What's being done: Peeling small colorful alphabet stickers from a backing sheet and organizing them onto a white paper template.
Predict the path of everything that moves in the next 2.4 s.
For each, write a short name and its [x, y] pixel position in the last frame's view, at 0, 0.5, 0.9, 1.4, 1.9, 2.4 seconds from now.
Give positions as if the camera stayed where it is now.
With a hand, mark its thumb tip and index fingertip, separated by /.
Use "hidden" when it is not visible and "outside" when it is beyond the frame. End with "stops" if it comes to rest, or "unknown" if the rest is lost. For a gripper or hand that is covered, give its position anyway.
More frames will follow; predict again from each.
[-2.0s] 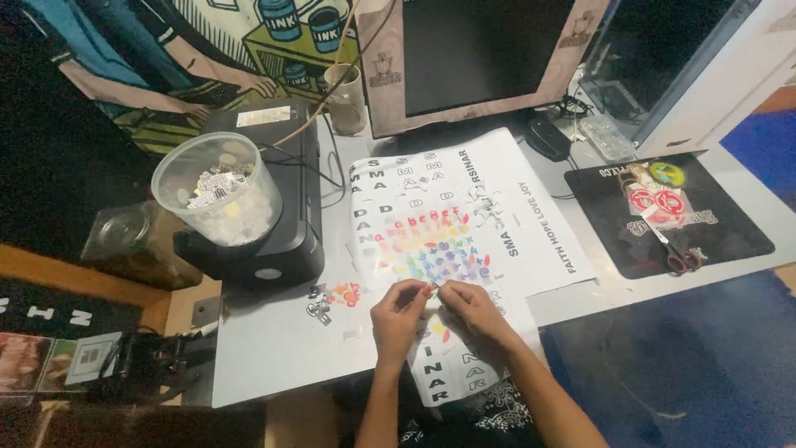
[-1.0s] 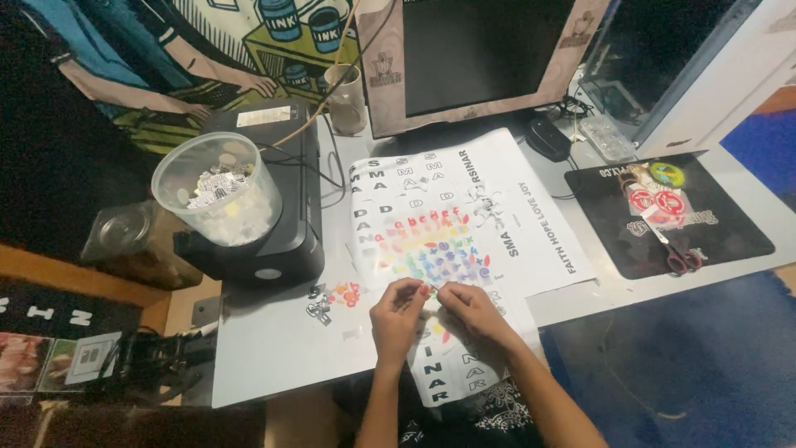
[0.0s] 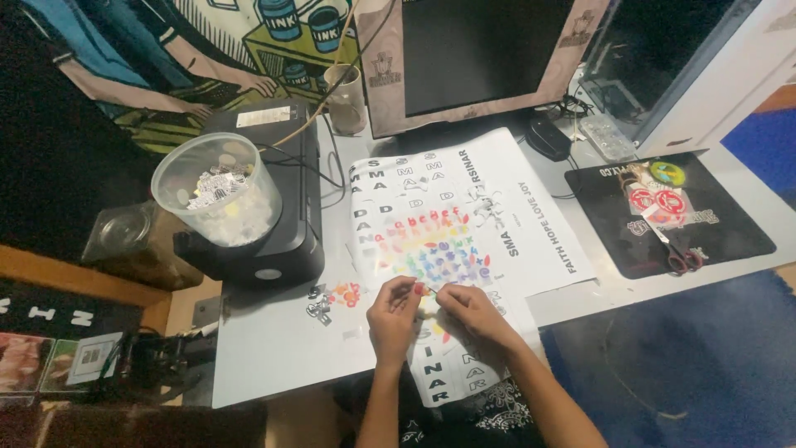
left hand: [420, 286]/[413, 278] [428, 289]/[427, 285] stops

